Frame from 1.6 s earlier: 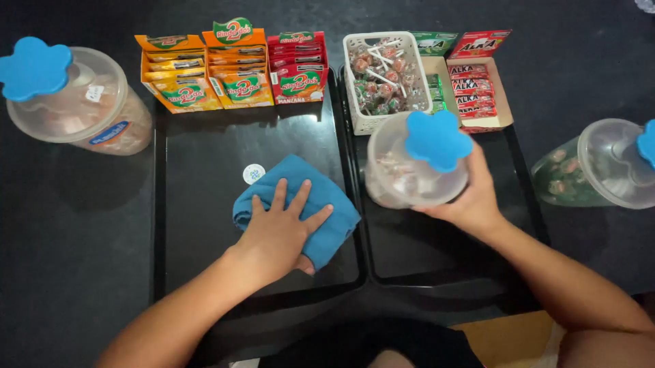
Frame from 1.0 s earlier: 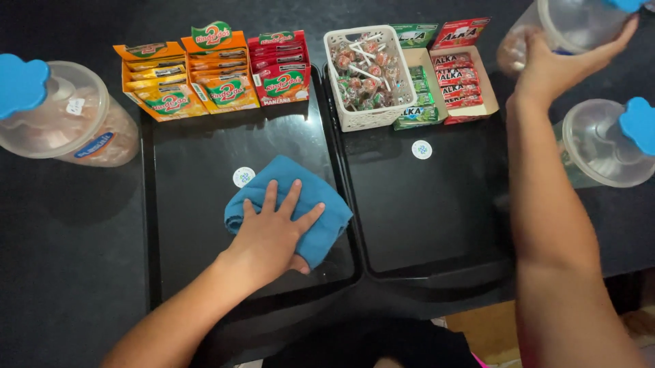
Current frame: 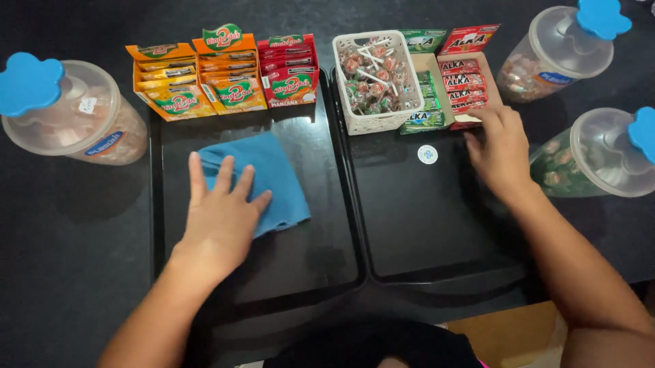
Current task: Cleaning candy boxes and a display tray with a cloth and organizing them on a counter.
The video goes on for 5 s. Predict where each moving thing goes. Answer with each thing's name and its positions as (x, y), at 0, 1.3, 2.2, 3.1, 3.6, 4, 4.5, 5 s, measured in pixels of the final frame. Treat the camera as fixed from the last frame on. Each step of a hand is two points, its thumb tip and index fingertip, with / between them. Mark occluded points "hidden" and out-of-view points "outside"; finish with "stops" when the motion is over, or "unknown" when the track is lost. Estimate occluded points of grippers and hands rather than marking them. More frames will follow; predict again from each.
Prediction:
blue cloth: (252, 186) (200, 171) (200, 171) (200, 171) (200, 171) (242, 148) (299, 117) (363, 82)
red ALKA display box: (468, 82) (342, 167) (314, 146) (299, 134) (278, 155) (209, 129) (197, 117) (259, 144)
left hand: (240, 222)/(269, 196) (325, 207)/(283, 142) (293, 163)/(284, 135) (245, 137)/(266, 119) (285, 159)/(289, 135) (225, 152)/(215, 112) (193, 148)/(179, 107) (248, 174)/(254, 134)
right hand: (466, 137)/(471, 114) (366, 237)/(367, 233) (337, 140)/(315, 125) (294, 168)/(295, 104) (293, 179)/(289, 128) (231, 196)/(218, 170) (227, 125)/(220, 101) (379, 84)/(386, 37)

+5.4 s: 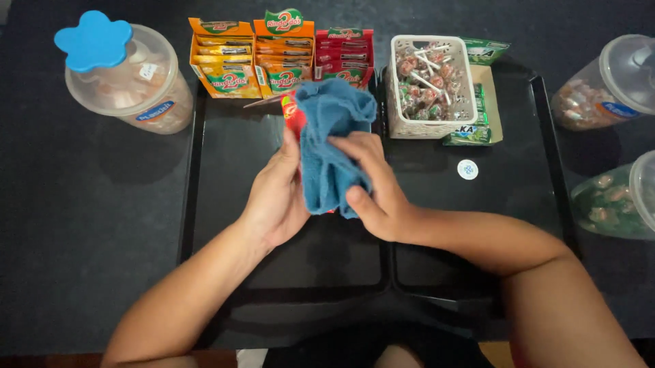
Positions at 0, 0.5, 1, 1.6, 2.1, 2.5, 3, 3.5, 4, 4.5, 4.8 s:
blue cloth: (334, 146) (320, 168) (359, 130) (371, 144) (354, 134) (334, 148) (345, 136) (347, 126) (346, 188) (382, 114) (340, 155)
red ALKA display box: (303, 143) (295, 130) (313, 157) (324, 121) (300, 129) (308, 148) (322, 142) (334, 150) (313, 133) (253, 95) (308, 125)
left hand: (289, 133)/(324, 133) (295, 142)/(319, 123) (383, 233)/(363, 141) (297, 131)/(274, 82) (275, 107)/(312, 108) (270, 122)/(333, 125) (303, 129)/(308, 110) (317, 142)/(344, 141) (288, 124)/(292, 95) (236, 97)/(226, 93) (273, 177)/(335, 140)
right hand: (347, 192)/(331, 139) (313, 235)/(305, 179) (355, 176)/(359, 131) (362, 119)/(357, 97) (351, 138)/(370, 104) (330, 212)/(309, 167) (354, 180)/(327, 155) (349, 167)/(322, 139) (318, 204)/(324, 165) (367, 116)/(392, 86) (332, 249)/(307, 174)

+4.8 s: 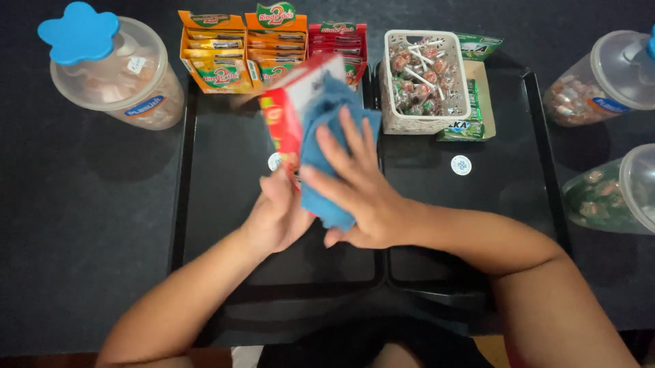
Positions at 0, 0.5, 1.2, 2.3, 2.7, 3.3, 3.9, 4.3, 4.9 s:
blue cloth: (334, 153) (329, 173) (404, 93) (512, 109) (438, 144) (400, 174) (428, 167) (453, 193) (451, 206)
red ALKA display box: (302, 123) (301, 130) (367, 168) (431, 115) (373, 151) (343, 168) stops
red ALKA candy packet: hidden hidden hidden hidden (256, 132) (246, 128) stops
left hand: (266, 176)/(329, 138) (277, 192)/(354, 180) (359, 200)/(389, 188) (346, 231)/(362, 184) (326, 204)/(313, 148) (308, 191)/(292, 137) (307, 175)/(303, 151) (301, 178)/(298, 155) (301, 177)/(310, 130)
right hand: (326, 248)/(301, 173) (310, 250)/(295, 214) (409, 77)/(389, 69) (491, 89)/(470, 67) (415, 132)/(393, 111) (363, 161)/(365, 133) (407, 154)/(407, 131) (441, 233)/(431, 189) (416, 190)/(413, 175)

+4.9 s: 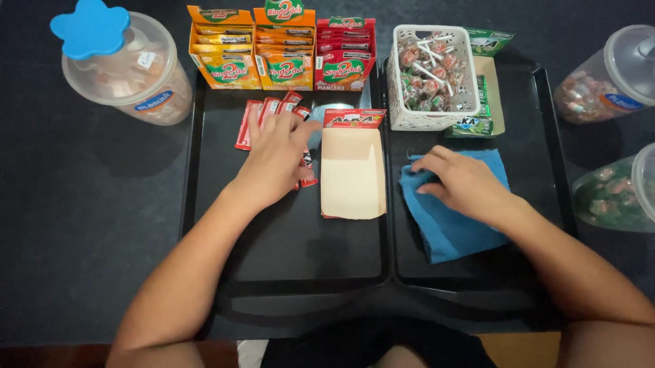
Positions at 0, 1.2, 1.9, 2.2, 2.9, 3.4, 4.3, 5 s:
blue cloth: (457, 204) (442, 187) (441, 184) (441, 183) (441, 183) (443, 184) (440, 190) (435, 189)
red ALKA candy packet: hidden hidden (387, 197) (390, 188) (373, 138) (361, 162) (352, 138) (346, 142)
red ALKA candy packet: hidden (258, 119) (258, 119) (258, 119) (258, 119) (258, 119) (258, 119) (311, 117)
left hand: (306, 174)/(316, 127) (385, 200)/(386, 192) (387, 197)/(381, 204) (383, 186)/(376, 195) (342, 146)/(337, 152) (353, 186)/(356, 179) (325, 152)/(331, 148) (264, 150)/(269, 130)
right hand: (422, 187)/(419, 173) (386, 203)/(389, 180) (391, 207)/(396, 191) (401, 200)/(411, 183) (434, 163)/(445, 168) (408, 180)/(424, 180) (393, 215)/(404, 208) (435, 153)/(423, 165)

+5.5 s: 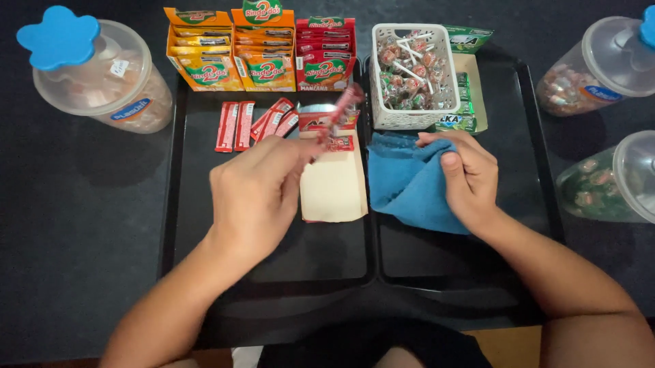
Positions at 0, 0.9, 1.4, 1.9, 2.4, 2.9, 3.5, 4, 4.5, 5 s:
red ALKA candy packet: (339, 114) (375, 202) (386, 195) (378, 205) (375, 198) (376, 195) (375, 198) (371, 187) (364, 178) (330, 171)
left hand: (298, 159)/(326, 152) (372, 202)/(381, 198) (363, 196)/(366, 194) (375, 206)/(376, 203) (367, 197)/(369, 193) (372, 200)/(369, 197) (376, 201)/(369, 199) (361, 182)/(353, 186) (358, 179)/(356, 178) (335, 173)/(339, 162)
right hand: (447, 148)/(422, 150) (367, 219)/(390, 204) (404, 214)/(416, 190) (368, 229)/(393, 201) (384, 209)/(389, 192) (395, 194)/(392, 178) (384, 204)/(386, 179) (403, 194)/(396, 173) (385, 201)/(398, 182) (368, 220)/(361, 208)

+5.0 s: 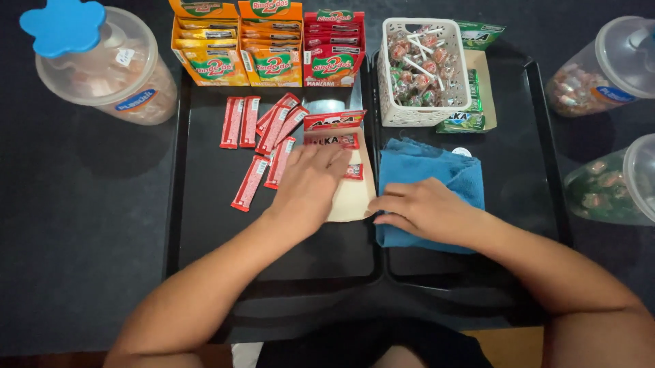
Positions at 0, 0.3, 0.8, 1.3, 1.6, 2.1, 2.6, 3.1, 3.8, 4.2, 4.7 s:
red ALKA candy packet: (272, 130) (272, 130) (272, 130) (284, 118) (359, 145) (392, 201) (400, 203) (401, 207) (388, 201) (389, 215) (385, 186)
left hand: (342, 172)/(347, 160) (351, 200)/(349, 182) (280, 140)/(286, 143) (259, 151)/(269, 137) (318, 183)/(342, 168) (358, 204)/(378, 207) (377, 209)/(382, 202) (379, 205)/(375, 203) (380, 198)/(374, 199) (391, 210)/(385, 216) (355, 170)/(352, 173)
right hand: (377, 220)/(369, 208) (374, 216)/(373, 209) (403, 193)/(407, 180) (426, 168)/(420, 162) (436, 158)/(438, 153) (413, 182)/(411, 176) (404, 196)/(408, 179) (386, 195)/(378, 187) (393, 204)/(398, 197) (383, 225)/(395, 211) (403, 193)/(414, 192)

